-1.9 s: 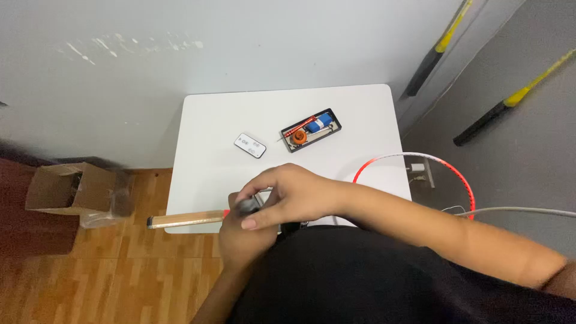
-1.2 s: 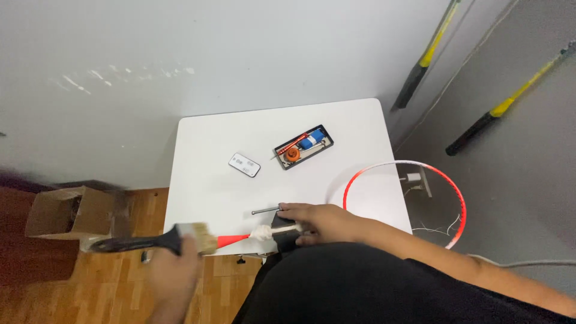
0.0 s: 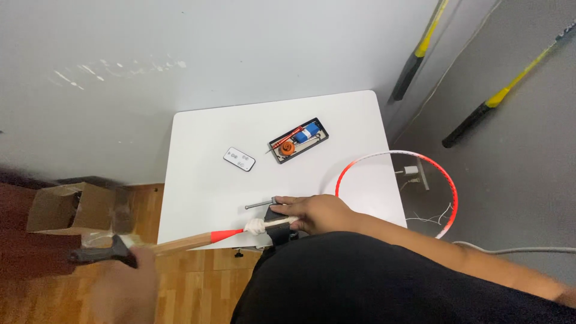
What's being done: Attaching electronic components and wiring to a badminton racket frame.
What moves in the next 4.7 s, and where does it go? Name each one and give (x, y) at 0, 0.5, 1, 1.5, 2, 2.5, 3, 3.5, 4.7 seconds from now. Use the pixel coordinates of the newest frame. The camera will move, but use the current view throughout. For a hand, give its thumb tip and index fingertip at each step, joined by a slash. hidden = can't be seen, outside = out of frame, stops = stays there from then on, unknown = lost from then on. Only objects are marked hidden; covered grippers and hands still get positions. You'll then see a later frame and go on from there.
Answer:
black-handled paintbrush: (112, 252) (212, 242) (87, 289) (216, 250) (136, 271) (212, 230) (146, 221) (152, 222) (188, 217)
left hand: (150, 277)/(139, 298) (234, 233)/(222, 240) (118, 276)/(129, 290) (211, 246)/(222, 244) (138, 265)/(146, 260) (237, 230)/(230, 244) (169, 225)/(160, 243) (178, 228)/(167, 244) (208, 224)/(197, 234)

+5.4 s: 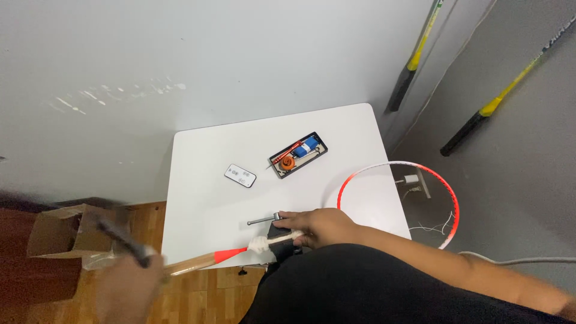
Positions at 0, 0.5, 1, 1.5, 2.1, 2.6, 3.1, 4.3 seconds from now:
black-handled paintbrush: (131, 248) (161, 247) (166, 270) (171, 288) (215, 259) (116, 273) (213, 243) (283, 210)
left hand: (166, 256)/(160, 274) (193, 248)/(189, 265) unknown
right hand: (300, 243)/(274, 224) (298, 242)/(275, 224) (295, 246)/(272, 226) (296, 249)/(273, 228) (297, 246)/(273, 226) (298, 243)/(274, 224) (298, 246)/(274, 225) (297, 232)/(299, 219)

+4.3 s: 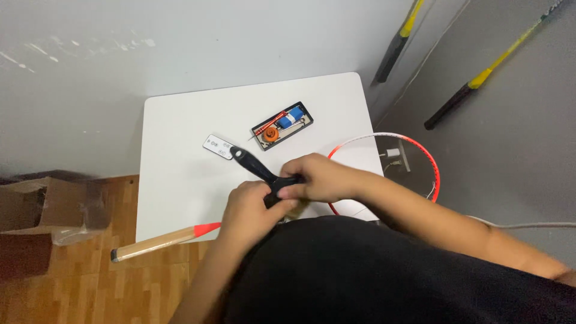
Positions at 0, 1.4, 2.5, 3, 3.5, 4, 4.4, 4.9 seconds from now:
black-handled paintbrush: (268, 177) (344, 166) (294, 152) stops
red and white badminton racket frame: (329, 203) (271, 163) (276, 166) (267, 161) (272, 163) (284, 164) stops
red precision screwdriver: (269, 123) (269, 123) (284, 139) (308, 111) (296, 128) (311, 138) (313, 139) (318, 139)
small black swivel vise: hidden (257, 218) (220, 206) stops
left hand: (292, 205)/(276, 198) (243, 161)/(245, 159) (259, 170)/(261, 169) (283, 178)/(269, 170) (275, 169)/(269, 167) (284, 168)/(280, 172) (287, 164)/(281, 177) (288, 161)/(282, 175)
right hand: (283, 198)/(284, 187) (346, 160)/(349, 160) (286, 139)/(284, 130) (300, 107)/(297, 115) (289, 120)/(290, 124) (301, 130)/(307, 118) (305, 127)/(312, 118) (310, 132)/(318, 118)

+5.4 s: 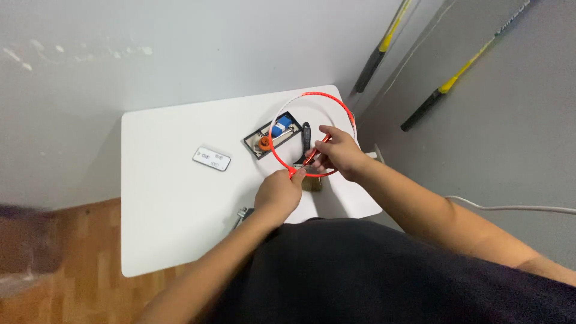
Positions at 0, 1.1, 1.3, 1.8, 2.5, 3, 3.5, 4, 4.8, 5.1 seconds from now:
left hand: (302, 170)/(291, 186) (301, 165)/(288, 179) (254, 104)/(250, 108) (202, 20)/(217, 24) (156, 82)/(169, 85) outside/(191, 5) (175, 33)/(196, 46) (299, 162)/(296, 166) (298, 159)/(285, 170) (299, 159)/(286, 169)

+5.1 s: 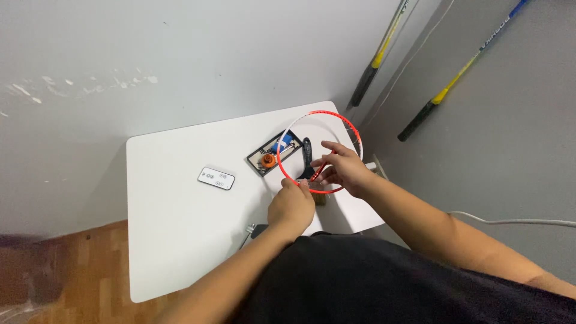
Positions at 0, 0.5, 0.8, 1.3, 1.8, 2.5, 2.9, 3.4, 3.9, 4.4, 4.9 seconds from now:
left hand: (305, 181)/(293, 191) (305, 181)/(292, 191) (305, 180)/(291, 189) (306, 181)/(295, 191) (304, 187)/(305, 193) stops
right hand: (324, 156)/(323, 143) (319, 156)/(320, 140) (318, 161)/(324, 140) (315, 161)/(321, 142) (314, 160)/(322, 144) (319, 157)/(327, 143) (318, 159)/(323, 141) (320, 160)/(324, 143) (315, 166)/(316, 149) (320, 156)/(325, 143) (318, 159)/(321, 146)

